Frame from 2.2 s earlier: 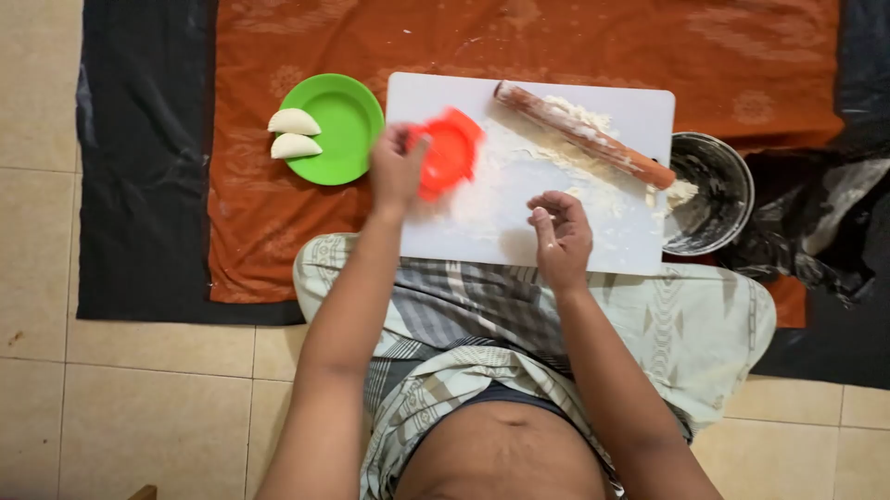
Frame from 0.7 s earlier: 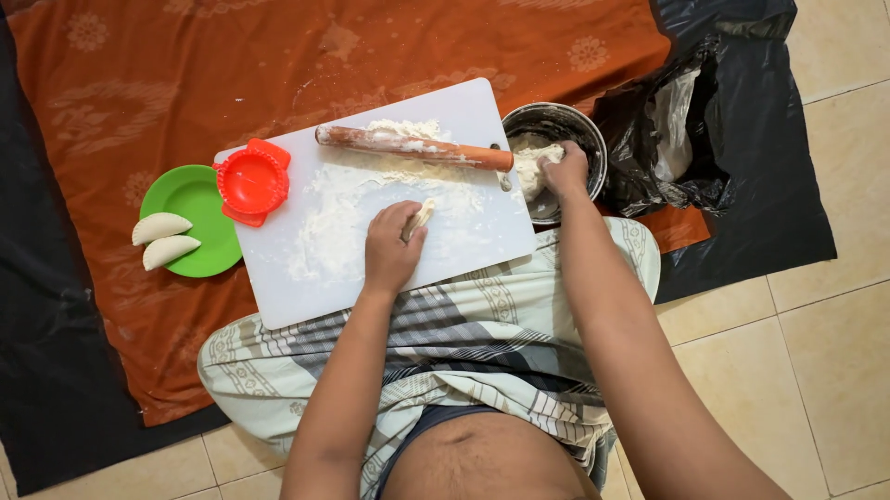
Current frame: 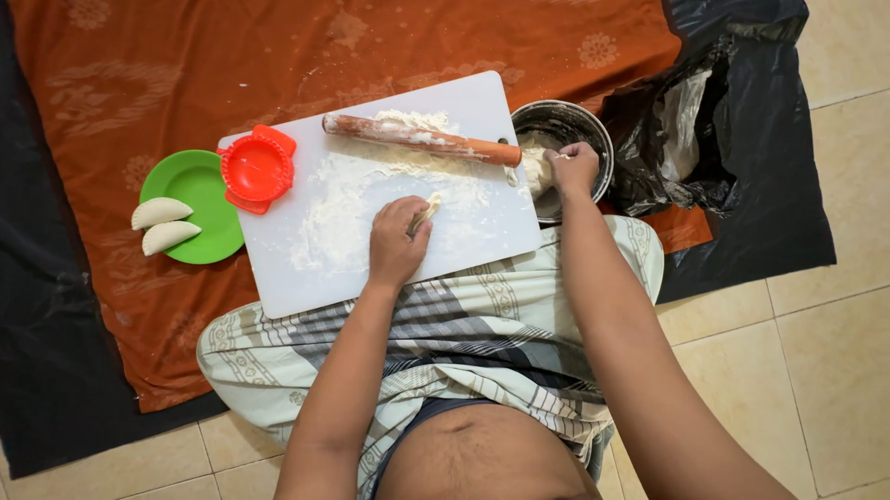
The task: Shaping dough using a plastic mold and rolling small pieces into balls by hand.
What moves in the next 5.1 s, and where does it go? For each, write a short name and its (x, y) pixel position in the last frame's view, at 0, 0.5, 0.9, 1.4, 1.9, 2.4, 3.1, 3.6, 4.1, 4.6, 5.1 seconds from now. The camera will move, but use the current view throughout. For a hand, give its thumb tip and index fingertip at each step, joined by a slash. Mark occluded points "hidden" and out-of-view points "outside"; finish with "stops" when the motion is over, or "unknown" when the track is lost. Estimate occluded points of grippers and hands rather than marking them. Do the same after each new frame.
right hand: (550, 152)/(563, 155) (534, 185)/(550, 154) (546, 164)/(558, 157) (538, 197)/(551, 162) (547, 179)/(549, 177) (549, 202)/(550, 173) (561, 165)/(561, 148) (554, 171)/(567, 166) (559, 163)/(567, 155) (575, 156)/(589, 147) (551, 175)/(567, 163)

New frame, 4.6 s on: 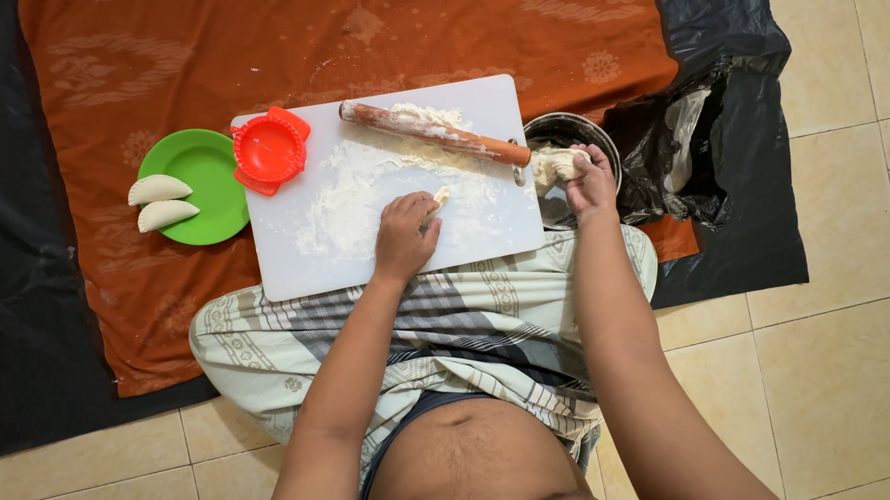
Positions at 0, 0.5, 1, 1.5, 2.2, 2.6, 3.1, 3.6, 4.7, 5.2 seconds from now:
dough ball: (572, 164) (565, 168) (572, 177) (587, 163) (573, 174) (577, 171) (591, 162) (576, 173) (576, 164) (598, 153)
right hand: (577, 156)/(591, 148) (552, 173)/(568, 162) (565, 183)/(575, 175) (572, 160)/(597, 142) (566, 173)/(577, 168) (570, 171)/(581, 163) (599, 149)/(614, 144) (565, 190)/(584, 160) (565, 157)/(574, 163) (579, 145)/(598, 149)

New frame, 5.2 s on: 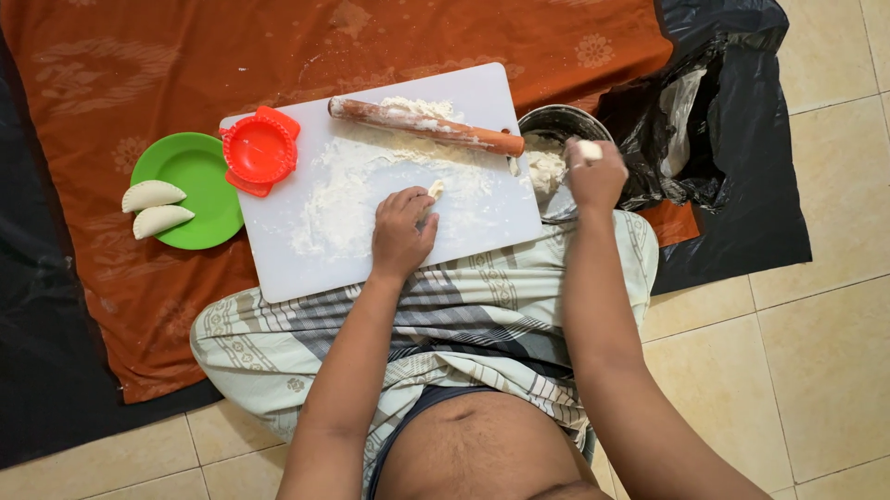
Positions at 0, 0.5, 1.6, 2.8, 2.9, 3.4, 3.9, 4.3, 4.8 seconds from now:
dough ball: (588, 151) (493, 193) (426, 195) (422, 160) (420, 156) hidden hidden hidden hidden
left hand: (437, 216)/(433, 202) (413, 211)/(412, 187) (375, 194)/(372, 174) (374, 195)/(372, 177) (366, 198)/(366, 179) (331, 203)/(341, 178) (254, 229)/(265, 206) (263, 219)/(278, 200) (259, 228)/(269, 202)
right hand: (569, 145)/(589, 148) (494, 192)/(493, 171) (413, 208)/(430, 175) (419, 175)/(427, 153) (416, 171)/(420, 145) (373, 177)/(354, 159) (339, 210)/(318, 202) (435, 168)/(434, 148) (391, 187)/(384, 188)

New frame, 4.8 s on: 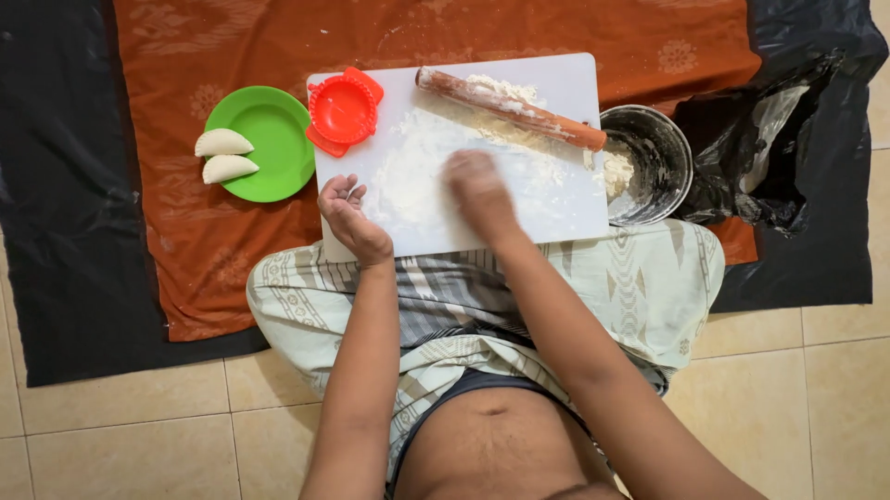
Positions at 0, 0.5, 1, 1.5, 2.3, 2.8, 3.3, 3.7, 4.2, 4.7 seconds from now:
left hand: (332, 202)/(342, 177) (328, 203)/(326, 177) (329, 203)/(332, 179) (331, 203)/(338, 180) (444, 155)/(444, 165) (450, 150)/(454, 154) (467, 175)/(472, 162) (460, 162)/(466, 171) (439, 141)/(464, 144) (463, 167)/(479, 157)
right hand: (456, 178)/(450, 179) (414, 225)/(406, 221) (458, 178)/(453, 161) (490, 187)/(479, 174) (505, 195)/(472, 168) (479, 197)/(455, 175) (506, 165)/(511, 197) (507, 178)/(479, 158) (474, 201)/(455, 177) (499, 178)/(523, 188)

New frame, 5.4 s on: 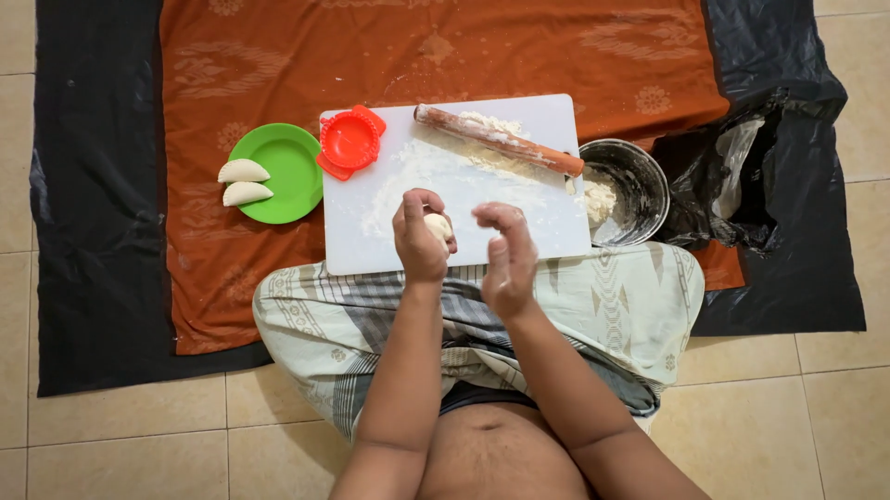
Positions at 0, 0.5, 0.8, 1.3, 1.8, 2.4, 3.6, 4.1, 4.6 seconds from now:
dough ball: (437, 226) (493, 231) (523, 225) (435, 224) (470, 226) (510, 227) (489, 229) (531, 228) (425, 213)
left hand: (401, 194)/(441, 206) (446, 205)/(460, 198) (460, 202)/(462, 195) (408, 193)/(435, 203) (438, 189)/(451, 189) (485, 210)/(481, 197) (450, 195)/(456, 194) (470, 206)/(464, 194) (437, 192)/(442, 205)
right hand: (500, 237)/(476, 209) (465, 227)/(481, 218) (482, 223)/(514, 220) (509, 224)/(467, 204) (476, 224)/(460, 216) (545, 197)/(505, 213) (477, 221)/(482, 217) (506, 213)/(529, 213) (487, 226)/(463, 196)

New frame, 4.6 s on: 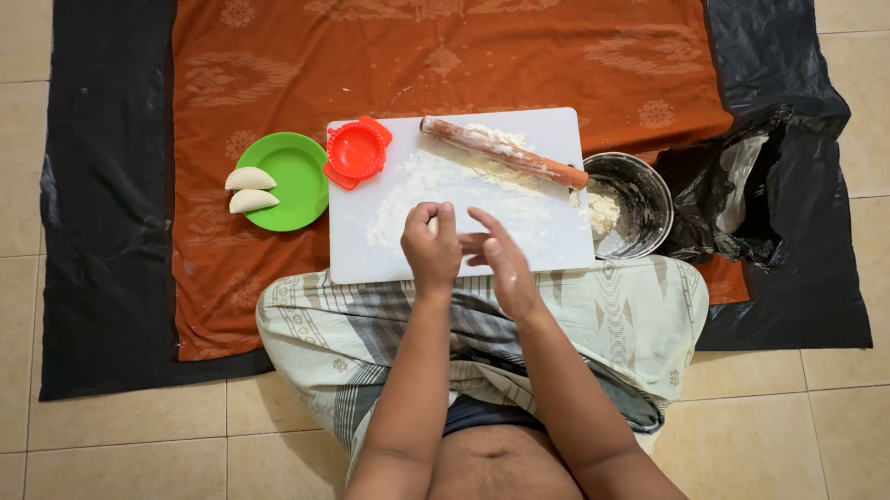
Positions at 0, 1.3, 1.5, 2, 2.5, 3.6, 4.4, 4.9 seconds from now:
dough ball: (434, 225) hidden hidden hidden (485, 216) (527, 240) (463, 234) (540, 232)
left hand: (446, 204)/(450, 217) (448, 194)/(458, 209) (437, 186)/(447, 205) (451, 192)/(470, 184) (510, 213)/(494, 193) (491, 218)/(494, 216) (454, 200)/(468, 219) (496, 212)/(494, 205)
right hand: (494, 238)/(472, 208) (487, 246)/(471, 204) (467, 240)/(470, 198) (497, 206)/(484, 216) (533, 198)/(511, 182) (501, 224)/(510, 238) (500, 241)/(482, 208) (505, 218)/(529, 229)

